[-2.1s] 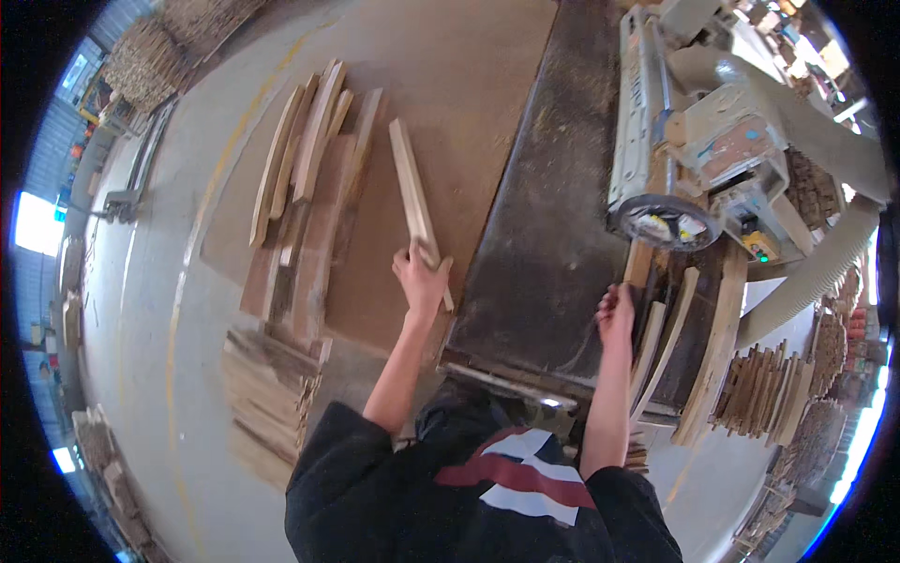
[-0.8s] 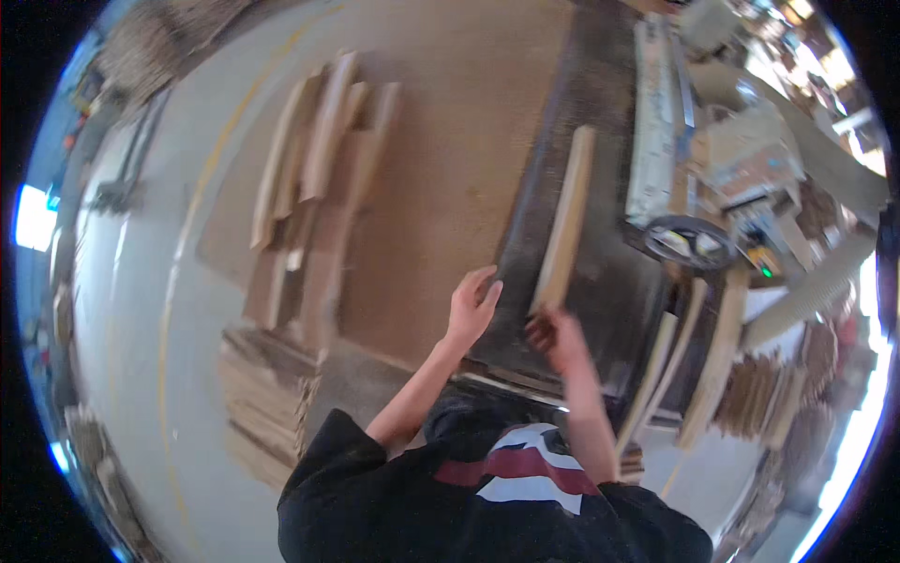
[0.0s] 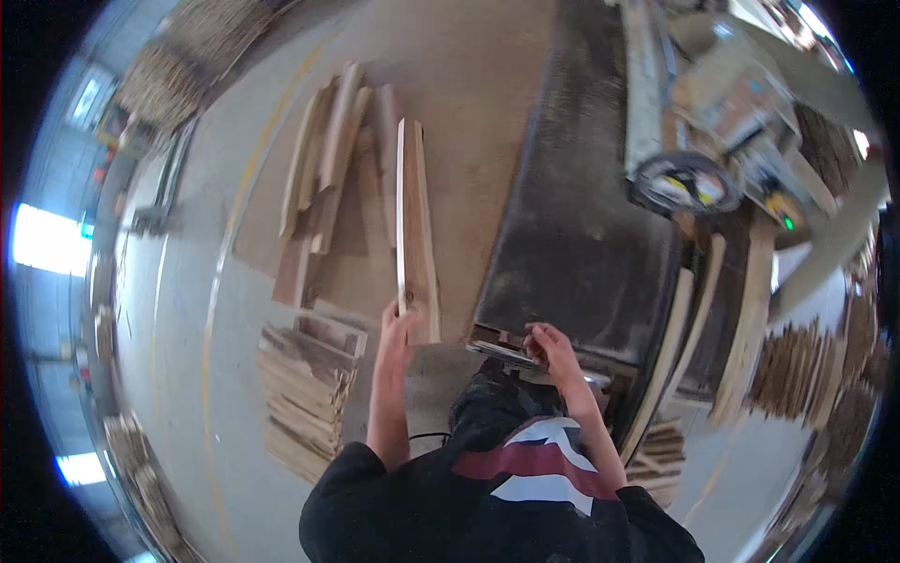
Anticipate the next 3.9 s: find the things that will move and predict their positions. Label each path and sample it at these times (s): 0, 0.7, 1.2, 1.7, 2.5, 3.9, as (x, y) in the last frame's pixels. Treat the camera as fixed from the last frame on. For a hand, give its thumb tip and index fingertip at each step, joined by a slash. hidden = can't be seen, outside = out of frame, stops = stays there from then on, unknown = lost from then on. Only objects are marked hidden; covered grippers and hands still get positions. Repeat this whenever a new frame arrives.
pale narrow wooden plank: (603, 76) outside outside outside hidden hidden
reddish wooden plank: (413, 225) (622, 299) (654, 269) (661, 235) (673, 219) hidden
flat brown wooden plank: (373, 204) (373, 204) (373, 204) (373, 204) (429, 283) (660, 261)
left hand: (420, 314)/(423, 292) (606, 344)/(603, 315) (649, 278)/(645, 250) (581, 231)/(571, 205) (436, 357)/(447, 329) (660, 243)/(650, 227)
right hand: (537, 327)/(527, 329) (580, 385)/(564, 381) (625, 327)/(608, 338) (653, 279)/(637, 291) (592, 340)/(579, 342) (652, 309)/(640, 321)

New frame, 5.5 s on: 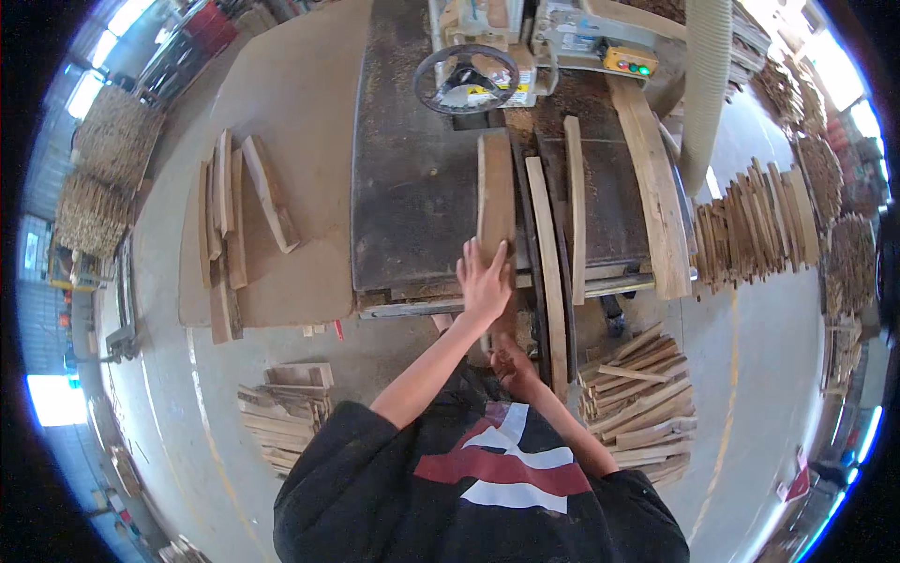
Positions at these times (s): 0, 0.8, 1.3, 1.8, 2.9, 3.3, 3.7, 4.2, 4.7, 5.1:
thick angled wooden plank: (270, 193) (270, 193) (296, 195) (410, 222) (505, 164) (508, 161) (496, 141) hidden hidden hidden
wide plank with dark knot: (495, 232) (501, 154) (498, 139) hidden hidden hidden hidden hidden hidden hidden
wide two-tone wooden plank: (204, 222) (204, 222) (204, 222) (204, 222) (204, 222) (204, 222) (210, 223) (284, 180) (401, 229) (499, 240)
left hand: (505, 268)/(501, 244) (411, 157)/(398, 139) (333, 223)/(305, 224) (446, 278)/(437, 263) (518, 154)/(497, 148) (292, 133)/(286, 131) (212, 209)/(213, 231) (303, 182)/(266, 189) (382, 205)/(424, 204) (507, 252)/(483, 226)
right hand: (498, 339)/(493, 344) (531, 192)/(518, 210) (508, 168)/(495, 180) (450, 321)/(437, 324) (539, 232)/(522, 244) (534, 196)/(518, 208) (444, 229)/(453, 251) (436, 225)/(441, 234) (430, 306)/(441, 284) (511, 335)/(504, 339)

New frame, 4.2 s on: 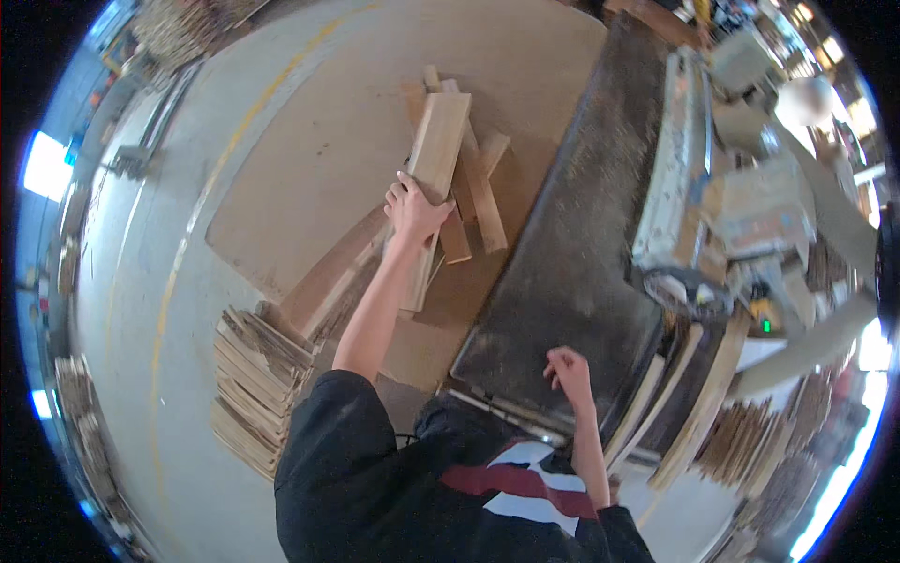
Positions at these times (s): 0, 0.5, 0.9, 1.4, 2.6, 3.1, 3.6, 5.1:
wide two-tone wooden plank: (432, 190) (545, 374) (591, 400) (623, 349) (657, 308) hidden hidden hidden
tan wooden plank: (447, 218) (447, 218) (447, 218) (447, 218) (490, 371) (549, 416) (584, 400) (666, 331)
pale pinkish wooden plank: (481, 194) (481, 194) (481, 194) (481, 194) (481, 194) (481, 194) (481, 194) (546, 298)
left hand: (450, 207)/(400, 178) (542, 336)/(572, 355) (589, 410)/(588, 380) (636, 323)/(639, 302) (493, 458)/(465, 407) (540, 447)/(551, 423) (562, 409)/(561, 377) (540, 338)/(527, 294)
right hand: (553, 353)/(548, 359) (526, 449)/(534, 420) (543, 463)/(534, 459) (601, 392)/(576, 404) (549, 430)/(525, 422) (538, 470)/(509, 462) (511, 489)/(521, 473) (606, 366)/(587, 363)

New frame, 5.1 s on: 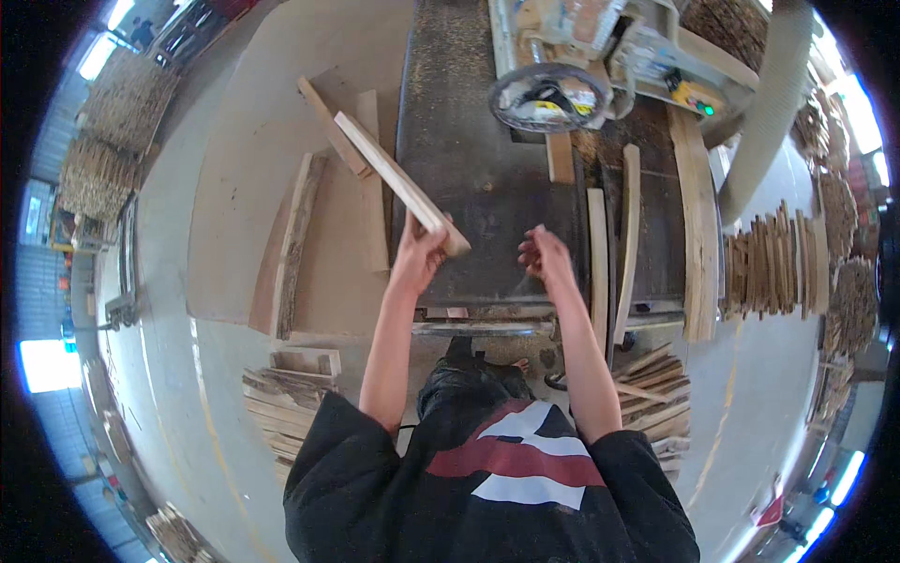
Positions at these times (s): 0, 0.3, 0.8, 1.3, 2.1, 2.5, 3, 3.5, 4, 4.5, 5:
pale pinkish wooden plank: (401, 183) (544, 282) (585, 238) (551, 177) (504, 116) (504, 116) hidden hidden hidden hidden hidden
slim wooden plank: (330, 124) (330, 124) (330, 124) (325, 113) (380, 197) (422, 184) (402, 147) outside hidden hidden hidden
long light wooden plank: (374, 190) (374, 190) (374, 190) (374, 190) (374, 190) (374, 190) (374, 190) (354, 170) (389, 233) (543, 284) (570, 231)
left hand: (442, 228)/(419, 201) (510, 343)/(504, 304) (564, 249)/(567, 229) (384, 134)/(360, 126) (379, 227)/(404, 228) (431, 214)/(443, 216) (386, 228)/(360, 212) (374, 227)/(374, 221) (399, 281)/(410, 259) (513, 321)/(512, 304) (569, 256)/(560, 230)
right hand: (545, 229)/(529, 238) (508, 364)/(502, 356) (564, 315)/(540, 330) (578, 271)/(557, 282) (536, 194)/(521, 210) (446, 296)/(443, 313) (424, 252)/(424, 265) (373, 74)/(372, 89) (448, 309)/(443, 309) (513, 378)/(501, 381) (552, 327)/(535, 344)

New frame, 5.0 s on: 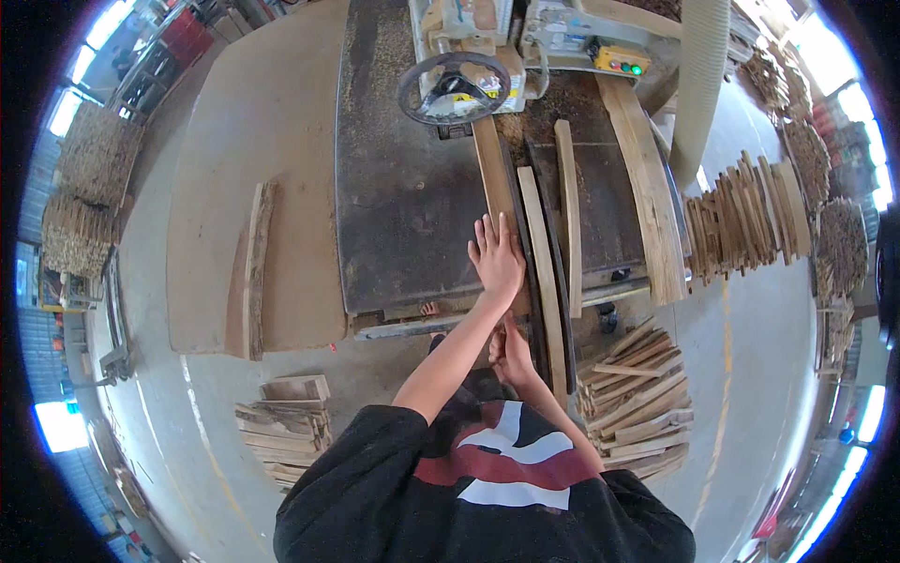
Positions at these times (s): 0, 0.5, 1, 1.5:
long light wooden plank: (501, 211) (492, 175) (490, 148) (501, 129)
bark-edged wooden plank: (255, 270) (255, 270) (255, 270) (294, 319)
left hand: (513, 239)/(500, 215) (500, 161)/(490, 137) (240, 295)/(227, 296) (313, 355)/(309, 354)
right hand: (509, 313)/(495, 333) (513, 228)/(503, 242) (513, 167)/(501, 186) (447, 269)/(450, 262)

